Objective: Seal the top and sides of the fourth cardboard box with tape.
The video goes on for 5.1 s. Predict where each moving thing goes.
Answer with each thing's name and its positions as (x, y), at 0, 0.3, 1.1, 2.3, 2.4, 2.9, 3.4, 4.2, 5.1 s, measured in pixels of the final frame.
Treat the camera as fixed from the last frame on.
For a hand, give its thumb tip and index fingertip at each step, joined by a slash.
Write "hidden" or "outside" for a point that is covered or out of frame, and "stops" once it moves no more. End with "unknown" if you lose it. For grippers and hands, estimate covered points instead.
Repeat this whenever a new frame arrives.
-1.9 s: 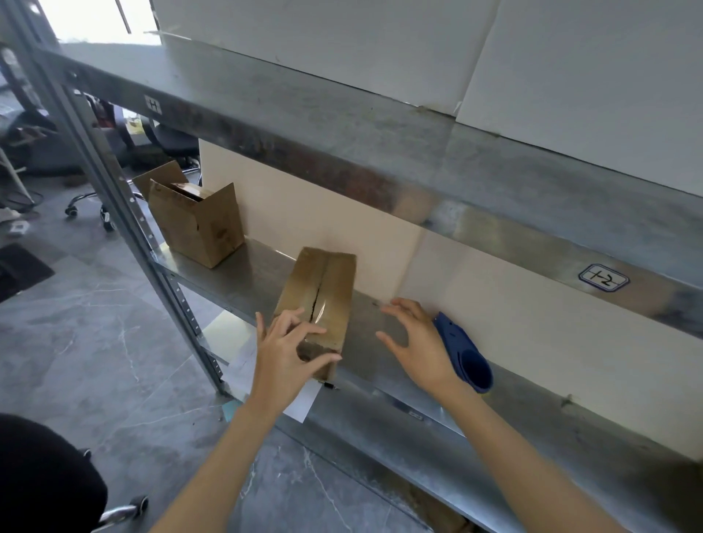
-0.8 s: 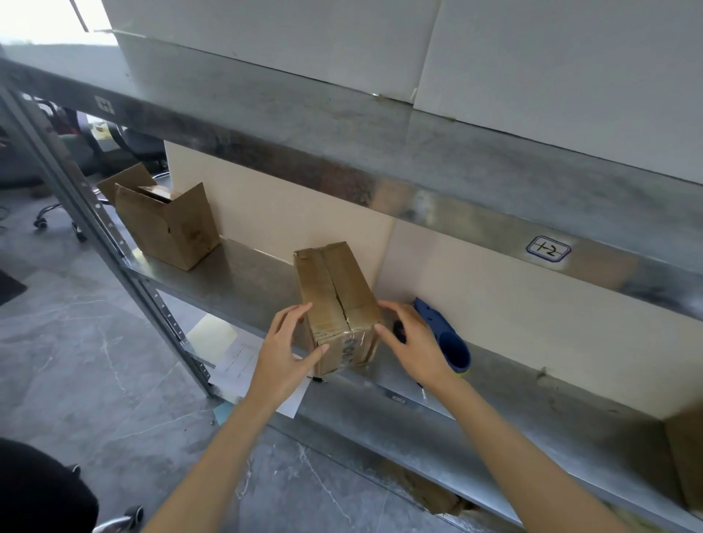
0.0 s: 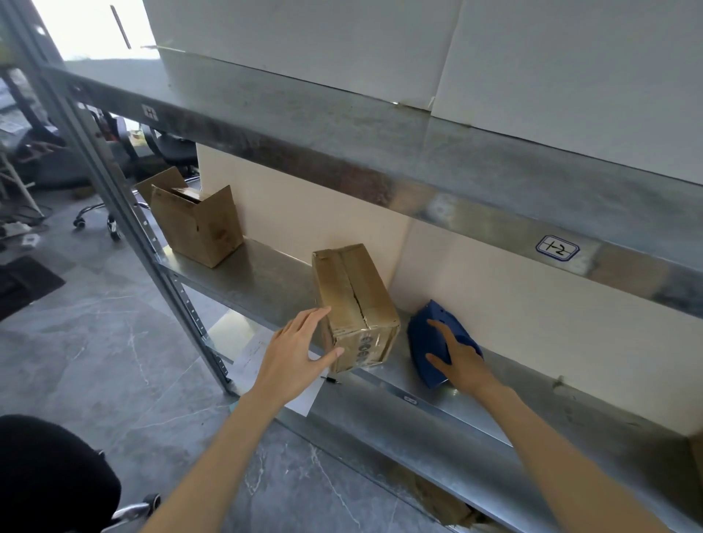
blue tape dispenser: (442, 344) (436, 343) (429, 304) (375, 344) (376, 348) (414, 363) (430, 358) (424, 355) (424, 356)
left hand: (342, 345)/(329, 306) (355, 346)/(341, 305) (338, 338)/(334, 307) (318, 324)/(333, 311) (322, 324)/(334, 310) (294, 330)/(298, 316) (312, 333)/(319, 308) (322, 331)/(329, 311) (323, 327)/(328, 314)
right hand: (429, 354)/(430, 319) (435, 354)/(431, 314) (418, 311)/(418, 271) (373, 361)/(347, 322) (374, 359)/(347, 320) (413, 370)/(384, 335) (425, 367)/(398, 330) (420, 365)/(396, 327) (420, 364)/(397, 325)

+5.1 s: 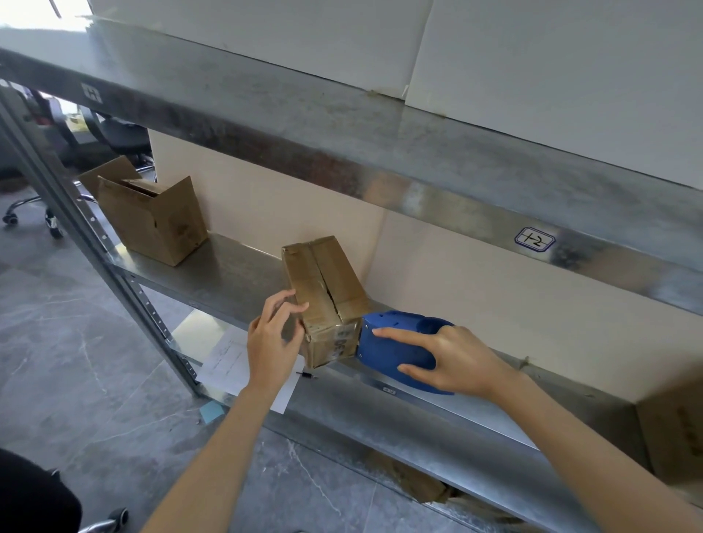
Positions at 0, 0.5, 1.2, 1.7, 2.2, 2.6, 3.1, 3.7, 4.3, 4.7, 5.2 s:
closed rectangular cardboard box: (326, 299) (330, 299) (308, 295) (313, 289) (312, 288) (311, 291) (311, 295) (315, 294) (319, 299) stops
blue tape dispenser: (405, 349) (412, 346) (372, 340) (412, 329) (396, 320) (388, 322) (391, 327) (393, 323) (408, 322) stops
left hand: (299, 324)/(304, 311) (336, 350)/(314, 301) (299, 337)/(294, 288) (300, 333)/(291, 285) (300, 332)/(290, 286) (302, 333)/(290, 286) (304, 337)/(293, 288) (307, 337)/(296, 291) (306, 337)/(298, 297) (319, 328)/(300, 295) (310, 327)/(298, 295)
right hand: (400, 357)/(377, 320) (404, 350)/(379, 316) (365, 355)/(340, 314) (410, 343)/(386, 308) (387, 333)/(370, 298) (368, 334)/(353, 299) (382, 325)/(383, 292) (392, 322)/(396, 285) (336, 331)/(332, 294) (327, 330)/(334, 300) (331, 321)/(333, 299)

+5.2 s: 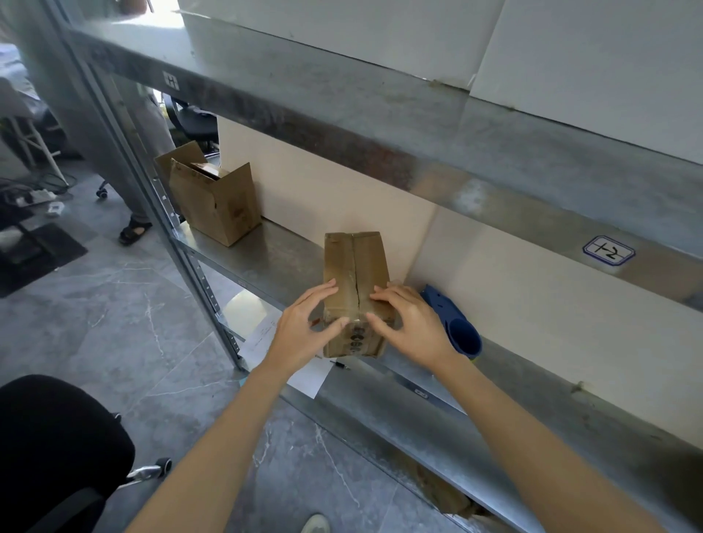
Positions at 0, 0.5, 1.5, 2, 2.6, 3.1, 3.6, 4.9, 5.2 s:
left hand: (348, 318)/(339, 286) (324, 312)/(338, 287) (328, 309)/(339, 286) (349, 310)/(340, 287) (352, 306)/(340, 287) (352, 330)/(344, 294) (384, 327)/(364, 302) (343, 278)/(337, 244) (344, 279)/(341, 248)
right hand: (369, 315)/(373, 293) (386, 304)/(375, 295) (392, 305)/(375, 293) (370, 308)/(373, 291) (369, 306)/(373, 285) (388, 318)/(377, 284) (403, 307)/(393, 283) (377, 283)/(393, 262) (375, 283)/(388, 262)

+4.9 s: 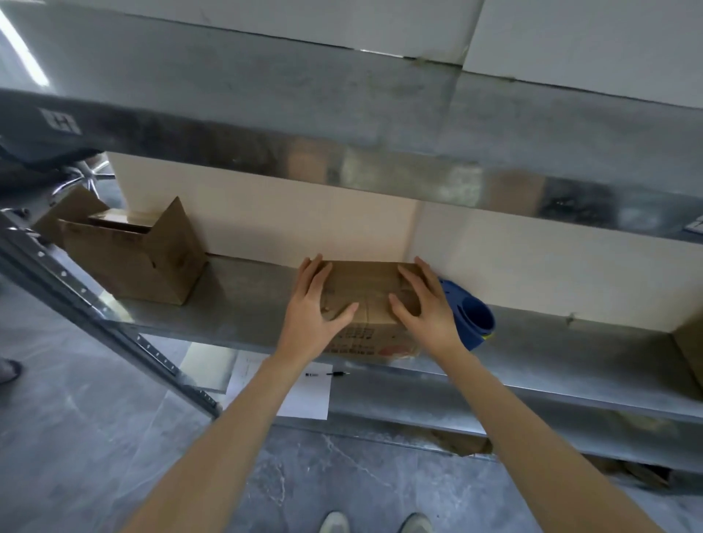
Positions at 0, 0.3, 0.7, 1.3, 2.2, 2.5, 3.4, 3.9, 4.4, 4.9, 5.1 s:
closed rectangular cardboard box: (366, 308) (367, 308) (368, 308) (360, 308) (360, 305) (364, 305) (357, 304) (358, 302) (354, 303) (350, 293) (366, 262)
left hand: (355, 303)/(330, 266) (357, 303)/(338, 269) (356, 300)/(329, 261) (355, 298)/(340, 275) (354, 321)/(325, 274) (350, 325)/(321, 273) (344, 325)/(323, 278) (348, 323)/(335, 270) (346, 325)/(330, 266) (321, 313)/(291, 264) (343, 287)/(310, 231)
right hand: (391, 295)/(398, 266) (390, 295)/(392, 268) (389, 293)/(411, 260) (390, 294)/(395, 266) (383, 312)/(403, 267) (391, 326)/(413, 279) (377, 325)/(393, 275) (370, 330)/(378, 269) (374, 326)/(391, 266) (385, 313)/(406, 264) (399, 300)/(431, 244)

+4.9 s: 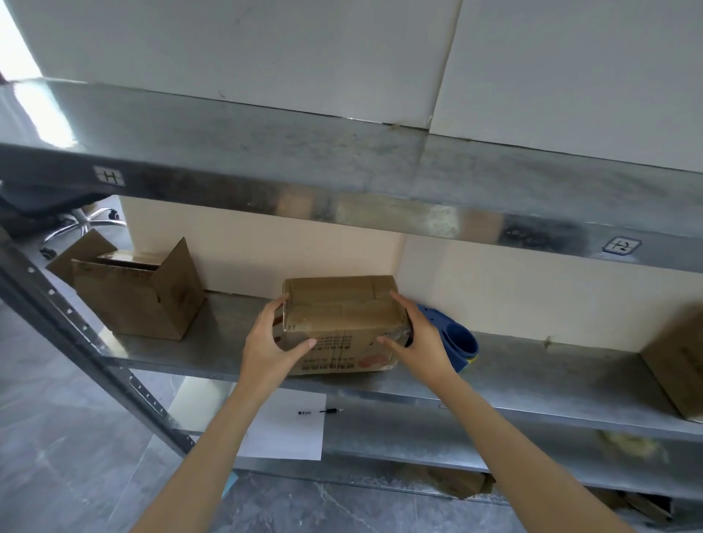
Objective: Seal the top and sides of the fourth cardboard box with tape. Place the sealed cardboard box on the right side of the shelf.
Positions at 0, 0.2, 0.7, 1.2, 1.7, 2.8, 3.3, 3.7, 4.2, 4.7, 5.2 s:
closed rectangular cardboard box: (342, 324) (358, 294) (512, 300) (622, 340) (615, 356) stops
small cardboard box with flaps: (135, 290) (135, 290) (135, 290) (135, 290) (135, 290) (135, 290) (135, 290) (135, 290) (135, 290) (151, 296) (241, 304)
left hand: (316, 340)/(288, 295) (336, 313)/(306, 263) (502, 312)/(480, 254) (617, 350)/(589, 301) (608, 345)/(588, 302) (568, 360)/(547, 321) (378, 360)/(356, 317) (204, 338)/(178, 296) (129, 305)/(88, 274) (132, 304)/(91, 270) (206, 319)/(188, 277)
right hand: (375, 338)/(393, 292) (386, 323)/(412, 272) (563, 322)/(597, 280) (683, 365)/outside (675, 380)/(691, 348) (652, 365)/(648, 333) (460, 332)/(461, 292) (298, 313)/(307, 276) (169, 298)/(177, 253) (143, 295)/(155, 262) (243, 292)/(260, 269)

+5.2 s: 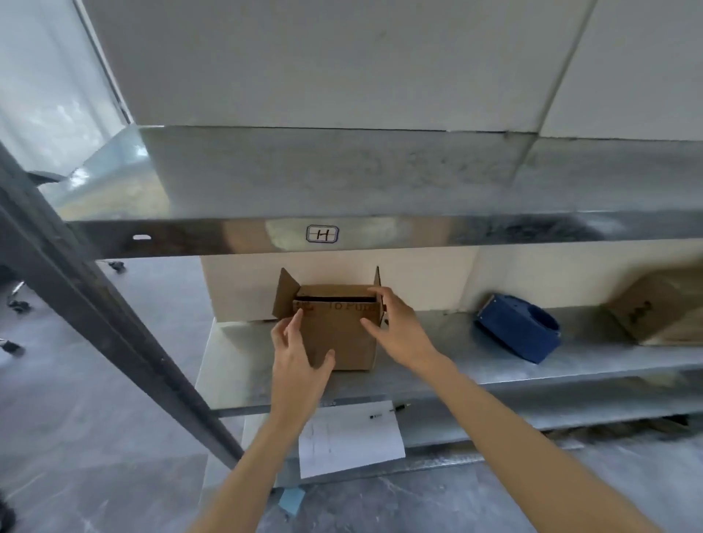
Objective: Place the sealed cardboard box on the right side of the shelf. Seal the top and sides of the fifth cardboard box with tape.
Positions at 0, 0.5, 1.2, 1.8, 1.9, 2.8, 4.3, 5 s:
small cardboard box with flaps: (335, 326) (423, 320) (432, 319) (431, 319) (432, 319) (439, 316) (444, 337) (444, 337)
left hand: (333, 351)/(303, 312) (434, 344)/(406, 304) (427, 299)/(400, 278) (421, 307)/(404, 280) (422, 313)/(403, 281) (440, 348)/(419, 299) (444, 333)/(434, 312) (460, 330)/(445, 301)
right hand: (362, 317)/(368, 290) (462, 315)/(464, 288) (476, 302)/(473, 278) (477, 302)/(470, 286) (479, 307)/(477, 299) (475, 298)/(468, 276) (479, 317)/(479, 309) (466, 320)/(460, 299)

